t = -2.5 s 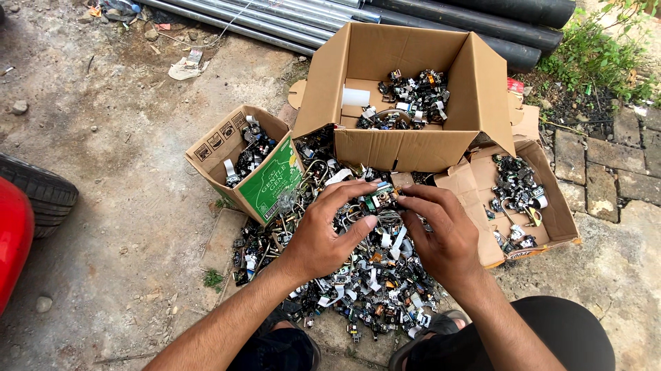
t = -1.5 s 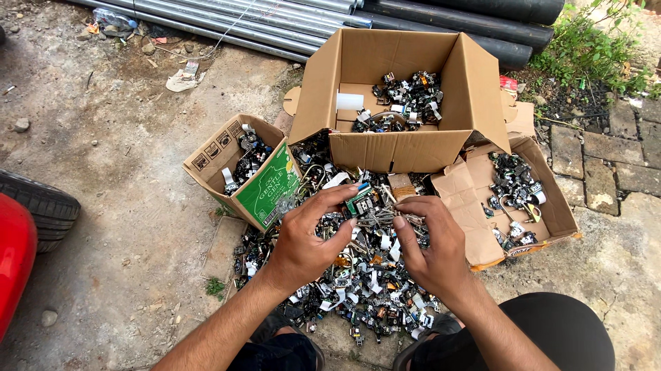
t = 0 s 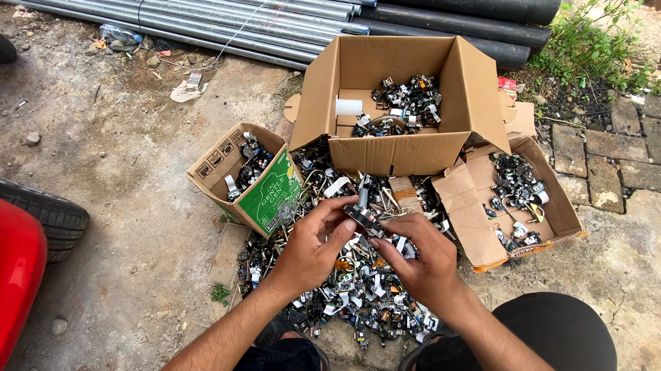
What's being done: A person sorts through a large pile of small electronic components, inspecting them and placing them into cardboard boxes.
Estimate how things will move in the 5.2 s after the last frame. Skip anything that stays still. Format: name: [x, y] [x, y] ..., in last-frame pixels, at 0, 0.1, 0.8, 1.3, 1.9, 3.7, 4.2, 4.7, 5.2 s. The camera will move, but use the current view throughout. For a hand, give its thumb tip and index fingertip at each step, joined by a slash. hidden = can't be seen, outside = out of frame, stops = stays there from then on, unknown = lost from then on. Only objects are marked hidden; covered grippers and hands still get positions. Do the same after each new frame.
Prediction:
green circuit board component: [364, 220] [364, 224] [361, 213] [357, 199] [357, 203] hidden hidden hidden hidden
left hand: [353, 224]/[358, 199] [350, 232]/[360, 192] [357, 233]/[352, 199] [350, 222]/[341, 187] [334, 199]/[344, 206] [344, 291]/[349, 272] [330, 264]/[330, 250] [331, 265]/[327, 250] [324, 255]/[322, 238]
right hand: [371, 242]/[386, 227] [367, 250]/[385, 233] [378, 226]/[379, 205] [377, 211]/[376, 180] [375, 211]/[375, 187] [430, 195]/[430, 189] [381, 287]/[376, 259] [380, 275]/[380, 274] [361, 240]/[361, 236]

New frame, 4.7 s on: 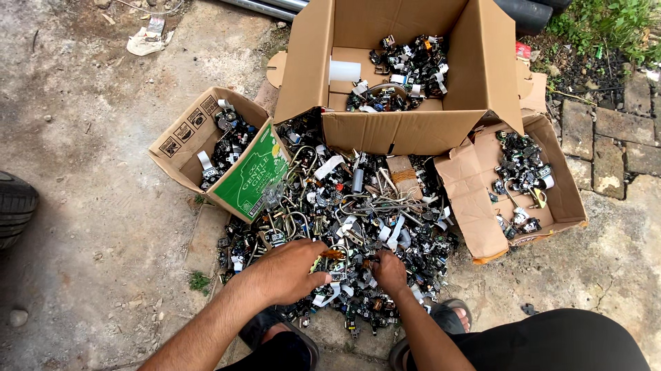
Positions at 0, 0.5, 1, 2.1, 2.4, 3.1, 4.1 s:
gray metal component with white ribbon: hidden [351, 233] [338, 203] [373, 244] [375, 249] [375, 252] [364, 263]
left hand: [329, 278]/[323, 256] [321, 265]/[318, 242] [317, 202]/[342, 218] [362, 264]/[357, 230] [382, 288]/[368, 208] [369, 261]/[391, 248] [373, 270]/[360, 259]
right hand: [374, 264]/[374, 262] [358, 234]/[357, 228] [359, 216]/[354, 198] [393, 257]/[387, 223] [386, 267]/[388, 226] [397, 251]/[386, 230] [386, 276]/[378, 258]

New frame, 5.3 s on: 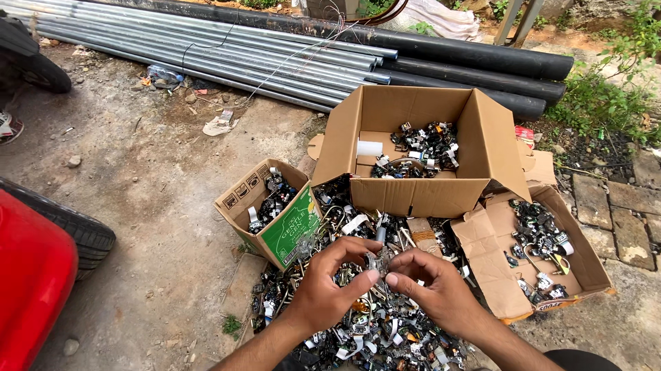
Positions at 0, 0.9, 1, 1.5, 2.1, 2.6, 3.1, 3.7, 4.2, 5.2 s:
gray metal component with white ribbon: [378, 262] [248, 206] hidden hidden hidden hidden hidden hidden hidden hidden
gray metal component with orange tabs: hidden hidden hidden hidden hidden [359, 245] [397, 219] [410, 259] [407, 262] [405, 263]
left hand: [374, 273]/[376, 250] [247, 201]/[243, 200] [273, 223]/[274, 223] [335, 273]/[335, 262] [361, 262]/[359, 247] [362, 251]/[359, 246] [396, 221]/[393, 216] [403, 273]/[403, 242] [399, 278]/[397, 248] [395, 276]/[393, 247]
right hand: [388, 280]/[388, 275] [386, 283]/[387, 273] [387, 280]/[387, 271] [406, 267]/[407, 258] [426, 252]/[426, 241] [426, 248]/[426, 238] [414, 250]/[418, 231] [416, 275]/[417, 247] [415, 281]/[418, 252] [410, 290]/[415, 248]

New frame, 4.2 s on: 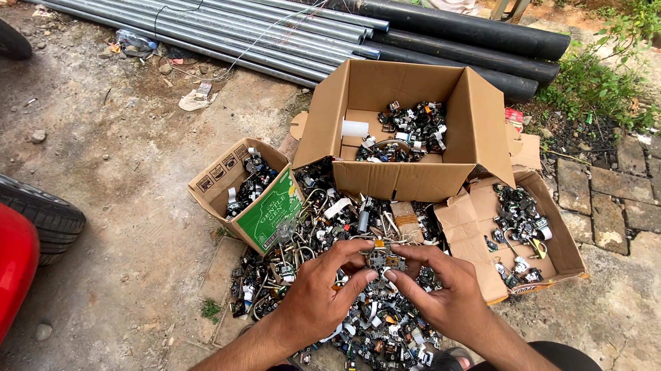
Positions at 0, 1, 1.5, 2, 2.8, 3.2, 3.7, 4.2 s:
gray metal component with orange tabs: [382, 259] [380, 259] [382, 266] [377, 268] [375, 257] [369, 257] [372, 264] [364, 268]
left hand: [372, 276]/[372, 244] [368, 274]/[368, 242] [368, 272]/[374, 262] [378, 291]/[372, 247] [364, 261]/[364, 282] [361, 258]/[366, 249] [378, 288]/[377, 231] [358, 274]/[373, 247]
right hand: [391, 277]/[394, 247] [384, 288]/[391, 244] [397, 272]/[399, 265] [394, 266]/[396, 281] [392, 266]/[388, 260] [381, 279]/[380, 268] [376, 285]/[381, 272] [370, 288]/[380, 274]

